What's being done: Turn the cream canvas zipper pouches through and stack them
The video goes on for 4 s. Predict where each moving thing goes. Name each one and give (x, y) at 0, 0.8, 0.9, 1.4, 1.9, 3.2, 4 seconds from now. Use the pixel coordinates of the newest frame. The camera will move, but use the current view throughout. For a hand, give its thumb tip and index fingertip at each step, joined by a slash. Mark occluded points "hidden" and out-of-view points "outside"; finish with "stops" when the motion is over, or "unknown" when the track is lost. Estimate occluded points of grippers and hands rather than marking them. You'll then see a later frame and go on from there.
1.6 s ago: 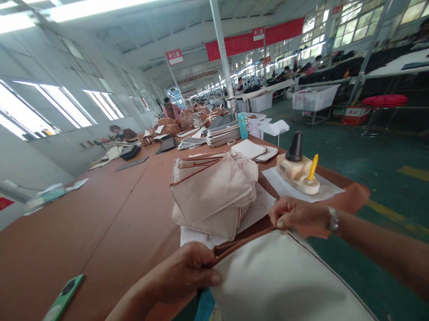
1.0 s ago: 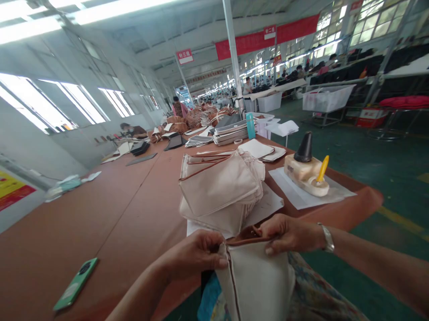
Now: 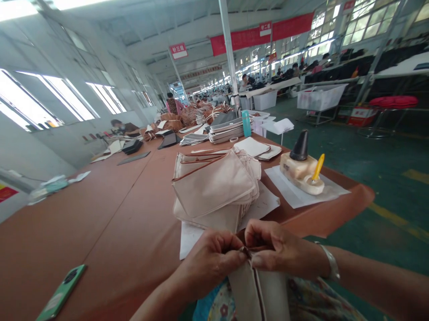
cream canvas zipper pouch: (259, 289) (250, 288) (252, 287) (258, 291) (258, 294) (261, 288) (269, 293)
left hand: (246, 260)/(245, 265) (249, 254)/(246, 265) (249, 252)/(245, 265) (246, 256)/(243, 267) (253, 255)/(245, 269) (236, 260)/(235, 258) (238, 270)/(249, 262)
right hand: (253, 265)/(252, 252) (255, 251)/(254, 256) (254, 246)/(256, 251) (251, 255)/(249, 253) (263, 266)/(254, 271) (256, 255)/(256, 263) (256, 259)/(255, 264)

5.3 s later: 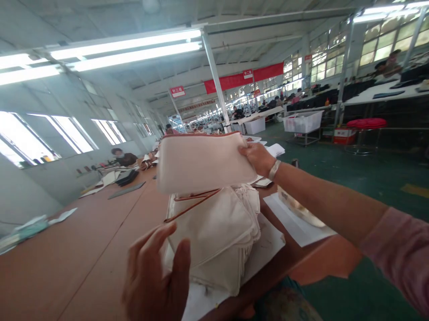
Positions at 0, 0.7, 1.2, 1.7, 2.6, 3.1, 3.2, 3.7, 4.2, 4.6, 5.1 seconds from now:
cream canvas zipper pouch: (204, 162) (255, 173) stops
cream canvas zipper pouch: (209, 225) (210, 231) outside outside outside outside outside outside outside outside outside
left hand: (189, 233)/(182, 217) (199, 203)/(198, 203) outside outside (252, 303)/outside (254, 301)/(253, 320) (255, 303)/outside outside outside outside outside
right hand: (238, 151)/(235, 153) (232, 193)/(229, 190) (219, 266)/(204, 254) outside (264, 303)/(258, 300) outside/(260, 307) (263, 316)/(261, 307) outside outside outside outside

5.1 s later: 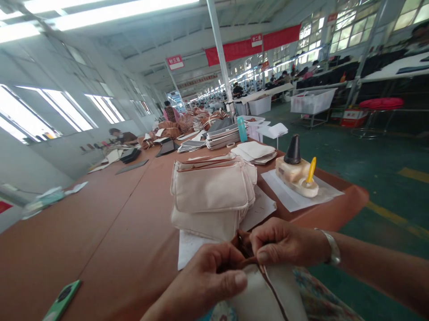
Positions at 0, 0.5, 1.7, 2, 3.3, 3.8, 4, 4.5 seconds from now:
cream canvas zipper pouch: (267, 292) (272, 297) (252, 312) (241, 307) (250, 291) (245, 294) (244, 295) (242, 299)
left hand: (248, 279)/(243, 279) (259, 289)/(240, 283) (235, 298)/(226, 306) outside/(214, 295) (245, 269)/(241, 272) (243, 268)/(237, 278) (244, 266)/(239, 276) (247, 276)/(239, 285)
right hand: (260, 263)/(264, 268) (259, 256)/(267, 262) outside/(257, 291) unknown

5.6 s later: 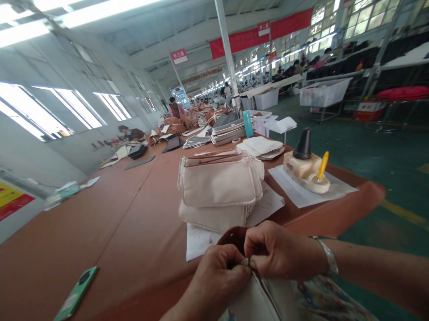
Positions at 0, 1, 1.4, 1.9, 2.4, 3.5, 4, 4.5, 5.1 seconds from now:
cream canvas zipper pouch: (261, 294) (273, 298) (271, 296) (270, 295) (272, 295) (276, 305) (226, 236) (252, 128) (258, 142)
cream canvas zipper pouch: (219, 183) (219, 183) (219, 183) (219, 183) (219, 183) (219, 183) (219, 183) (219, 183) (221, 206)
left hand: (248, 269)/(243, 277) (261, 283)/(254, 293) (259, 278)/(253, 290) (242, 282)/(241, 276) (243, 270)/(248, 278) (255, 282)/(247, 299) unknown
right hand: (255, 266)/(251, 266) (266, 251)/(267, 265) (265, 278)/(271, 281) (263, 270)/(260, 279) (259, 269)/(256, 281) (262, 278)/(263, 280) (230, 211)/(230, 215) (262, 124)/(265, 122) (230, 156)/(229, 159)

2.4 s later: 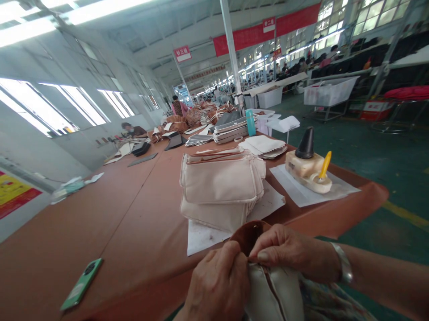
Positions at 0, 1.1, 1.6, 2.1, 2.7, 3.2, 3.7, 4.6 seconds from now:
cream canvas zipper pouch: (269, 289) (273, 298) (226, 231) (254, 127) (260, 141) stops
cream canvas zipper pouch: (221, 180) (221, 180) (221, 180) (221, 180) (222, 202) (223, 270) (254, 290) (251, 282)
left hand: (242, 263)/(247, 272) (254, 275)/(246, 291) unknown
right hand: (258, 262)/(254, 274) (260, 271)/(262, 274) (231, 206)/(231, 210) (265, 122)/(267, 121) (232, 154)/(231, 157) (230, 237)/(217, 232) (256, 271)/(251, 262) (257, 259)/(252, 259)

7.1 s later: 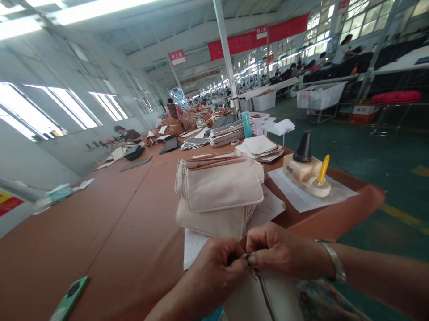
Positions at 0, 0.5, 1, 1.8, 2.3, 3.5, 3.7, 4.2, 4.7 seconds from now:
cream canvas zipper pouch: (261, 294) (260, 295) (264, 306) (268, 304) (266, 303) outside outside (252, 310) (256, 301)
left hand: (246, 262)/(240, 274) (249, 270)/(246, 272) (258, 267)/(250, 278) (259, 270)/(250, 281) (244, 274)/(243, 281) outside/(215, 317) outside/(253, 310) (250, 284)/(244, 281) (250, 283)/(245, 286)
right hand: (250, 264)/(254, 264) (254, 263)/(250, 262) (267, 278)/(264, 284) (259, 267)/(264, 274) (260, 268)/(268, 273) (283, 266)/(291, 264) (264, 290)/(244, 270) (253, 268)/(259, 280) (254, 272)/(253, 271)

